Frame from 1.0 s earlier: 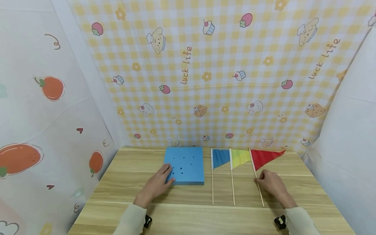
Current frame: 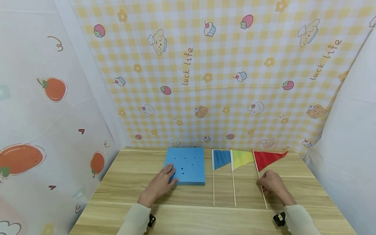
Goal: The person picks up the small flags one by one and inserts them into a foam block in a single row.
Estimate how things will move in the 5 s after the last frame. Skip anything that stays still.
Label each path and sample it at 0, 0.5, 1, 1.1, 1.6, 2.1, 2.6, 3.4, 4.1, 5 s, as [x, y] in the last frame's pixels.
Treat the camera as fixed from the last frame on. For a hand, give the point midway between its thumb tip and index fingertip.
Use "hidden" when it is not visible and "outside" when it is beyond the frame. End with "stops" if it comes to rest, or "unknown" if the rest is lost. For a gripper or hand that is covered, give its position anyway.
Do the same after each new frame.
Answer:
red pennant flag on a stick: [264, 161] [263, 157] [257, 146] [257, 144] [255, 132] [247, 128] [242, 124] [226, 118] [211, 116] [194, 117]
right hand: [260, 186] [260, 181] [259, 174] [258, 172] [252, 165] [245, 160] [237, 157] [221, 151] [206, 147] [190, 144]

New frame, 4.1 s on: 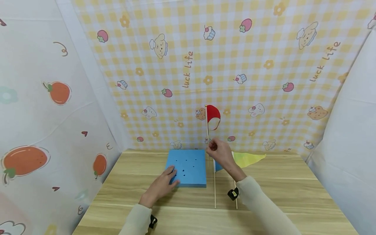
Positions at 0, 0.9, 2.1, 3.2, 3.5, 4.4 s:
red pennant flag on a stick: [211, 117] [195, 119] [180, 123] [178, 129] stops
right hand: [207, 149] [191, 146] [175, 145] [173, 148] stops

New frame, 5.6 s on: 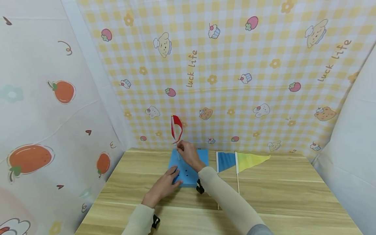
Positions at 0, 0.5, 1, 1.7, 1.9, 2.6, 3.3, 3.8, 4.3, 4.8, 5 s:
yellow pennant flag on a stick: [244, 162] [244, 162] [244, 162] [244, 162] [244, 162] [245, 162] [247, 161] [241, 151] [232, 140] [222, 129] [217, 126]
right hand: [174, 148] [180, 149] [208, 155] [233, 175] [234, 179] [237, 187] [240, 185] [238, 175] [231, 166] [219, 158] [214, 155]

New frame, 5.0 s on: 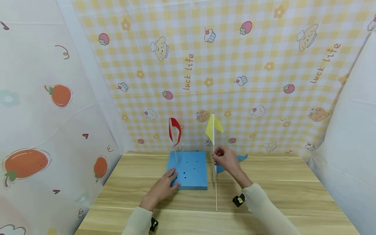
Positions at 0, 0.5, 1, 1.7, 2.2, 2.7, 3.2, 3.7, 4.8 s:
yellow pennant flag on a stick: [214, 127] [209, 123] [201, 121] [192, 121] [188, 123] [188, 124] [188, 126] stops
right hand: [212, 157] [204, 153] [195, 149] [187, 147] [183, 146] [183, 146] [183, 149] [183, 149] [206, 158]

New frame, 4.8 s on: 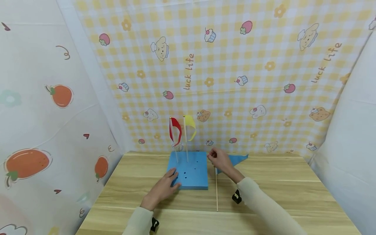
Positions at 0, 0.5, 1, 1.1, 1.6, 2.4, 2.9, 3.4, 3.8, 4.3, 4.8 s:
blue pennant flag on a stick: [233, 161] [233, 161] [225, 163] [226, 163] [222, 162] [217, 151] [216, 134] [208, 128] [204, 123] [200, 123] [201, 123]
right hand: [206, 158] [216, 175] [217, 185] [217, 187] [218, 188] [218, 174] [212, 162] [203, 152] [199, 146] [196, 144] [196, 145]

